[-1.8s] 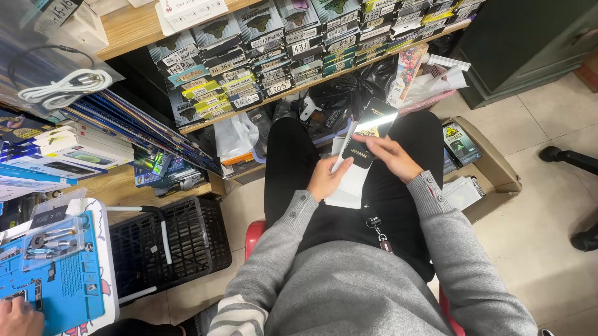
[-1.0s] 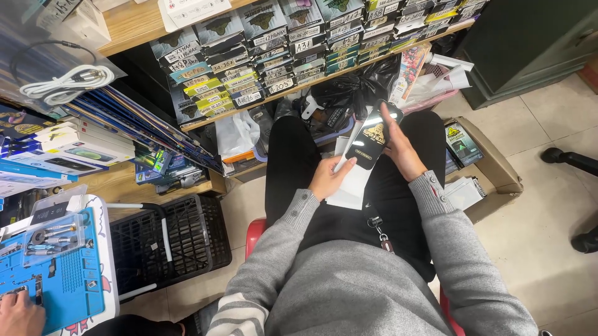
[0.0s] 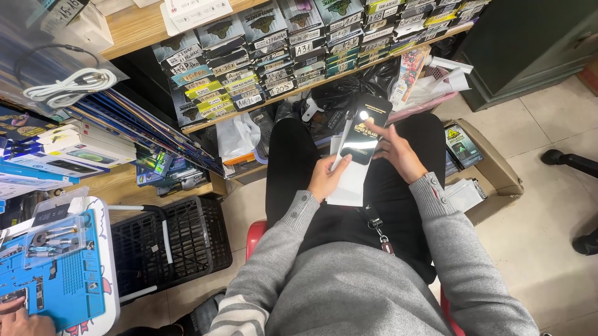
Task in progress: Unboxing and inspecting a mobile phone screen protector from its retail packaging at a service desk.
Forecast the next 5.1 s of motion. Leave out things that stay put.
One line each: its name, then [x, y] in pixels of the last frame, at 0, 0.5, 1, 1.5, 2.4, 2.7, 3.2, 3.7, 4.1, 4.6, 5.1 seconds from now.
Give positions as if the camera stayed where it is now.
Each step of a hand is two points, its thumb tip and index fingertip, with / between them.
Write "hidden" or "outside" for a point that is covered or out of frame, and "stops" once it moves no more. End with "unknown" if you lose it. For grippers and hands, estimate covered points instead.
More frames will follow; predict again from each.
right hand: [391, 125]/[366, 125] [404, 119]/[393, 104] [368, 143]/[354, 152] [380, 134]/[358, 147] [372, 135]/[359, 122] [361, 148]/[362, 170] [400, 120]/[395, 104] [363, 145]/[353, 133] [367, 142]/[352, 147] [404, 117]/[398, 102] [365, 145]/[353, 132]

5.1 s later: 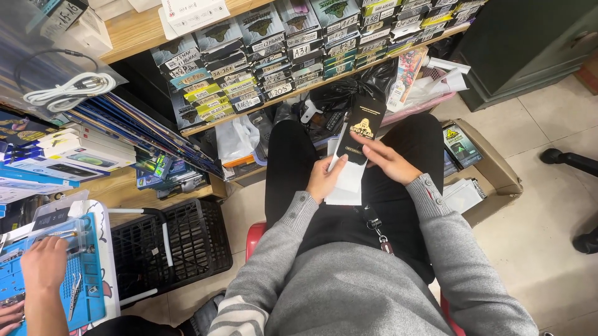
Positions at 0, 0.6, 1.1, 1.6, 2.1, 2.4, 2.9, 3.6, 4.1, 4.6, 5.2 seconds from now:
black screen protector with gold logo: [362, 131] [361, 130] [371, 138] [365, 132] [371, 139] [373, 140] [364, 133] [355, 127] [365, 133] [364, 133] [361, 130]
right hand: [363, 146]/[350, 133] [375, 138]/[359, 138] [389, 125]/[387, 106] [355, 155]/[341, 153] [386, 124]/[365, 126] [402, 117]/[390, 104] [376, 135]/[366, 121] [376, 137]/[358, 155] [411, 119]/[384, 117] [383, 128]/[374, 113] [358, 155]/[340, 151]

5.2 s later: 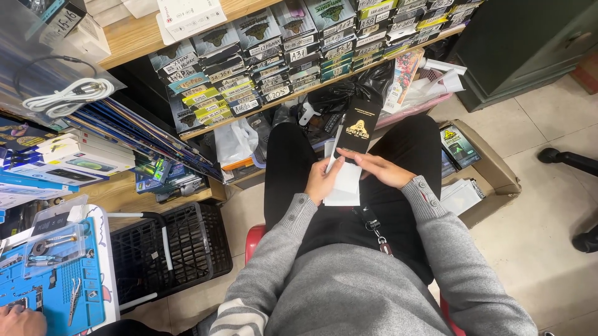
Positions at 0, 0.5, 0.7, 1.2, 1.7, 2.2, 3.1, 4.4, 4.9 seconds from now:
black screen protector with gold logo: [358, 131] [369, 140] [374, 141] [372, 138] [374, 137] [384, 125] [368, 144] hidden hidden
white paper sleeve: [347, 170] [351, 176] [354, 177] [352, 174] [350, 182] [351, 185] [349, 186] [353, 162] [499, 141]
stack of white paper sleeves: [341, 188] [341, 194] [342, 194] [342, 192] [335, 170] [334, 162] [334, 161] [329, 164] [343, 169]
left hand: [346, 158]/[345, 172] [351, 165]/[349, 178] [353, 164]/[351, 177] [346, 153]/[352, 169] [345, 161]/[348, 165] [353, 164]/[351, 167] [354, 162]/[354, 166] [342, 155]/[343, 154] [349, 157]/[354, 158]
right hand: [355, 155]/[338, 152] [391, 123]/[381, 109] [387, 131]/[413, 108] [368, 138]/[370, 132] [368, 133]/[371, 130] [383, 126]/[387, 124] [395, 124]/[384, 116] [357, 166]/[357, 158] [487, 153]/[496, 141]

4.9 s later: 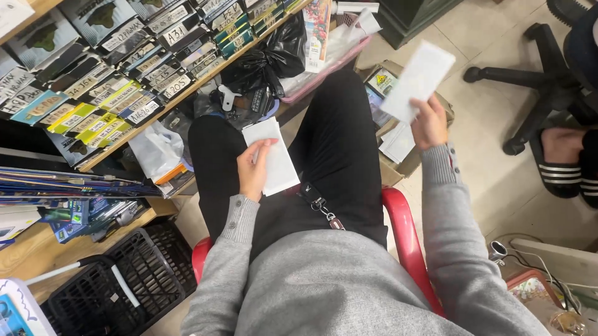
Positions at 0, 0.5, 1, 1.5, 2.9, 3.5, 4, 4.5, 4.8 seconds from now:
white paper sleeve: [418, 81] [402, 161] [402, 136] [396, 149] stops
stack of white paper sleeves: [269, 157] [273, 154] [273, 155] [270, 159] [272, 187] [275, 186] [275, 181] [278, 188] [280, 187]
white paper sleeve: [271, 156] [274, 153] [274, 154] [271, 158] [281, 145] [283, 143] [276, 139] [287, 158] [289, 158]
black screen protector with gold logo: hidden hidden hidden hidden hidden [297, 96] [301, 100] [289, 119] [287, 120]
left hand: [271, 142]/[278, 141] [274, 141]/[280, 140] [272, 146]/[277, 136] [277, 151]/[270, 136] [285, 156]/[279, 167] [278, 149]/[276, 169] [267, 144]/[272, 161] [278, 151]/[280, 164] [278, 151]/[279, 163]
right hand: [409, 97]/[416, 81] [405, 165]/[410, 165] [392, 140]/[399, 140] [311, 91]/[311, 89] [294, 114]/[294, 113] [305, 95]/[309, 107] [323, 84]/[323, 100] [303, 97]/[301, 114] [295, 102]/[295, 85]

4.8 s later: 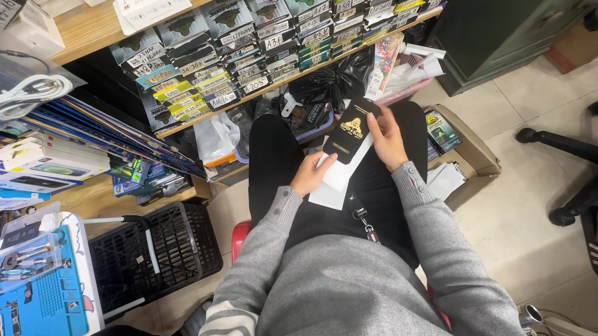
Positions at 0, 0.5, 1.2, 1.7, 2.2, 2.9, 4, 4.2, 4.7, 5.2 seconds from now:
stack of white paper sleeves: [327, 189] [326, 180] stops
white paper sleeve: [342, 165] [333, 153] [333, 156] [332, 158] [329, 149] [332, 157] stops
black screen protector with gold logo: [351, 130] [332, 118] [339, 119] [342, 124] [334, 117] [343, 122] [342, 123] [336, 120] [343, 122] [338, 120]
left hand: [333, 156]/[331, 168] [323, 147]/[324, 161] [323, 147]/[325, 157] [328, 147]/[329, 161] [319, 145]/[324, 153] [325, 148]/[326, 160] stops
right hand: [366, 115]/[368, 101] [338, 139]/[330, 117] [353, 130]/[339, 124] [355, 126]/[355, 102] [337, 158]/[323, 146] [366, 120]/[372, 95] [346, 131]/[341, 109] [328, 153]/[316, 139] [364, 118]/[355, 104] [339, 142]/[331, 124]

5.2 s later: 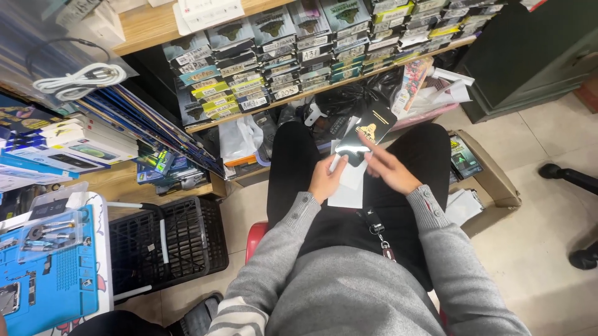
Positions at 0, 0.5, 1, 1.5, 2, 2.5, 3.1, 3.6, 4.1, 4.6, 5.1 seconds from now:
black screen protector with gold logo: [366, 133] [372, 134] [373, 137] [374, 136] [377, 141] [372, 135] [375, 139] [364, 131] [364, 129] [370, 135] [370, 136]
right hand: [366, 155]/[358, 137] [380, 142]/[367, 137] [381, 136]/[383, 112] [365, 154]/[350, 147] [387, 135]/[395, 111] [356, 164]/[344, 152] [395, 132]/[400, 109] [354, 166]/[347, 145] [361, 168]/[349, 162] [403, 131]/[391, 120] [378, 142]/[380, 117]

